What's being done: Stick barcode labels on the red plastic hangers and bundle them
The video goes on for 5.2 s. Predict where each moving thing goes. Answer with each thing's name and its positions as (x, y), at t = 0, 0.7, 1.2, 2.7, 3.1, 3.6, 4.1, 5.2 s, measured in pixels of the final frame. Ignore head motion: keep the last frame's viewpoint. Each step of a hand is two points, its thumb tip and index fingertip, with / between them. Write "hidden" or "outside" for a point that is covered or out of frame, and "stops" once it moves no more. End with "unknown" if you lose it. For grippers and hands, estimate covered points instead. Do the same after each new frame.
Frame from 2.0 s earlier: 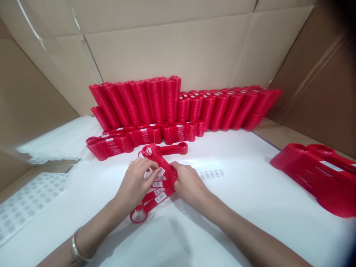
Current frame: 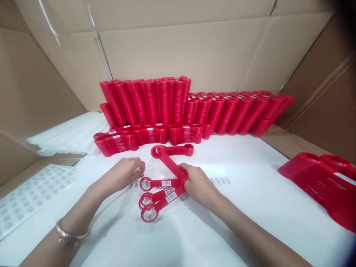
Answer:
fanned bunch of red plastic hangers: (169, 183) (169, 186) (168, 189) (168, 187) (168, 183) (167, 184) (162, 204) (162, 196)
small barcode sticker: (166, 183) (162, 186) (162, 188) hidden hidden hidden hidden hidden
small barcode sticker: (139, 171) (168, 172) (168, 174) hidden hidden hidden hidden hidden
left hand: (143, 172)/(140, 175) (169, 169)/(166, 173) (167, 169)/(163, 171) (164, 220)/(174, 200) (168, 210)/(169, 213) (147, 155)/(141, 143) (142, 159)/(148, 153) (134, 178)/(137, 175)
right hand: (190, 185)/(176, 177) (187, 186)/(174, 179) (186, 187)/(173, 181) (182, 180)/(165, 165) (182, 181)/(165, 168) (181, 177)/(166, 166) (178, 196)/(167, 198) (181, 190)/(166, 185)

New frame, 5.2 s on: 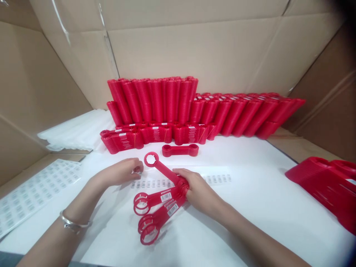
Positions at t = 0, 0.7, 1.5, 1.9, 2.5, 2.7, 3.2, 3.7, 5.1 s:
fanned bunch of red plastic hangers: (168, 194) (171, 192) (171, 193) (171, 191) (178, 175) (177, 180) (175, 184) (177, 181) (174, 184)
small barcode sticker: (137, 171) (168, 173) (170, 172) (167, 171) (174, 175) (170, 180) (169, 184) (171, 181) (167, 182)
small barcode sticker: hidden hidden hidden hidden hidden hidden (132, 166) hidden (172, 169)
left hand: (140, 175)/(142, 173) (171, 170)/(166, 174) (169, 169)/(166, 172) (157, 155)/(155, 149) (159, 171)/(159, 173) (142, 171)/(147, 168) (138, 170)/(136, 170) (138, 157)/(140, 153) (170, 166)/(170, 169)
right hand: (187, 189)/(172, 184) (189, 190)/(175, 184) (187, 189)/(175, 185) (188, 189)/(169, 179) (195, 174)/(181, 159) (192, 179)/(176, 165) (191, 184)/(176, 174) (193, 181)/(179, 172) (191, 184)/(175, 172)

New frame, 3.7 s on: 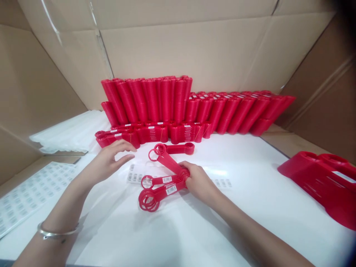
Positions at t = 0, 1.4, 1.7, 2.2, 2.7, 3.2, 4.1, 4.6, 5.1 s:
fanned bunch of red plastic hangers: (172, 179) (170, 182) (169, 184) (169, 182) (170, 184) (172, 181) (227, 212) (234, 198) (216, 184)
white barcode label sheet: (179, 179) (179, 179) (179, 179) (179, 179) (179, 179) (179, 179) (179, 179) (170, 178) (167, 181)
left hand: (133, 157)/(135, 153) (165, 165)/(165, 168) (165, 166)/(164, 169) (150, 153)/(144, 148) (178, 228)/(184, 202) (162, 176)/(165, 163) (157, 153)/(161, 145) (209, 188)/(210, 167) unknown
right hand: (189, 179)/(175, 170) (186, 182)/(170, 170) (186, 184)/(169, 172) (184, 178)/(168, 162) (180, 177)/(167, 160) (182, 172)/(170, 162) (221, 200)/(207, 188) (229, 189)/(215, 179) (208, 171)/(198, 167)

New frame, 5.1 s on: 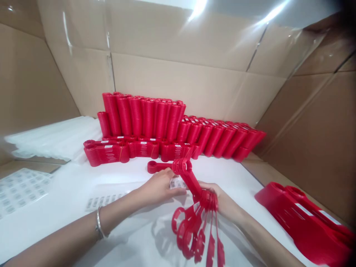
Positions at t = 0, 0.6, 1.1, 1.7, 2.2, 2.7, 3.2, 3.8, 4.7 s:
fanned bunch of red plastic hangers: (199, 209) (197, 210) (205, 210) (199, 211) (197, 217) (190, 220) (192, 219) (204, 211) (217, 202)
white barcode label sheet: (151, 202) (146, 208) (144, 192) (149, 194) (151, 211) (148, 209) (142, 197) (165, 186) (173, 179)
right hand: (193, 195)/(184, 189) (190, 197)/(181, 187) (196, 193)/(188, 185) (195, 197)/(187, 191) (191, 205)/(182, 197) (190, 209)/(178, 192) (191, 210)/(179, 192) (201, 196)/(193, 188) (214, 189)/(210, 188)

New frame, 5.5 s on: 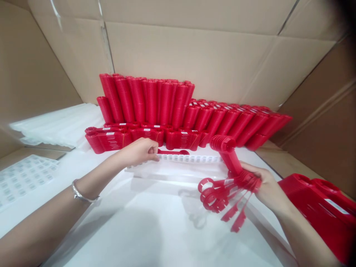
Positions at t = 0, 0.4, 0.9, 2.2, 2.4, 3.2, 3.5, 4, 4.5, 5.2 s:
fanned bunch of red plastic hangers: (233, 184) (234, 182) (233, 180) (230, 181) (229, 181) (213, 195) (190, 210) (175, 205) (177, 210) (176, 210)
white barcode label sheet: (184, 165) (183, 164) (180, 166) (174, 167) (175, 168) (158, 172) (148, 166) (148, 166) (142, 167) (146, 171)
left hand: (161, 159)/(151, 157) (156, 159)/(148, 160) (143, 161)/(137, 161) (138, 159)/(142, 148) (138, 161)/(143, 151) (118, 165)/(127, 157) (117, 157)/(124, 151) (176, 161)/(181, 162) (173, 170)/(180, 167) (170, 170)/(182, 162)
right hand: (231, 176)/(225, 164) (235, 171)/(226, 164) (232, 172)/(226, 164) (226, 173)/(220, 165) (226, 176)/(221, 165) (210, 184)/(201, 172) (197, 193)/(184, 186) (190, 192)/(175, 187) (189, 202)/(174, 198) (188, 198)/(174, 195)

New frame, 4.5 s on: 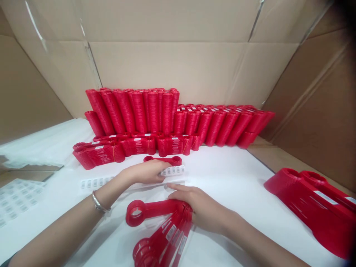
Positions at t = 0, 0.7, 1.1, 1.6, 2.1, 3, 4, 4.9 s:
fanned bunch of red plastic hangers: (170, 224) (169, 224) (167, 225) (167, 227) (165, 226) (161, 230) (158, 232) (170, 205)
white barcode label sheet: (133, 180) (138, 184) (137, 186) (130, 189) (130, 189) (122, 194) stops
small barcode sticker: hidden hidden hidden (127, 176) (125, 170) (156, 186) (152, 202) hidden
left hand: (165, 179)/(172, 176) (161, 180)/(173, 170) (158, 194)/(174, 171) (123, 184)/(141, 171) (121, 176)/(135, 162) (151, 192)/(154, 175) (141, 188)/(146, 181) (146, 191)/(156, 191)
right hand: (182, 212)/(166, 210) (181, 209)/(166, 208) (178, 209)/(166, 212) (187, 210)/(169, 213) (184, 210)/(164, 209) (163, 217)/(152, 213) (159, 224)/(147, 209) (193, 201)/(171, 187)

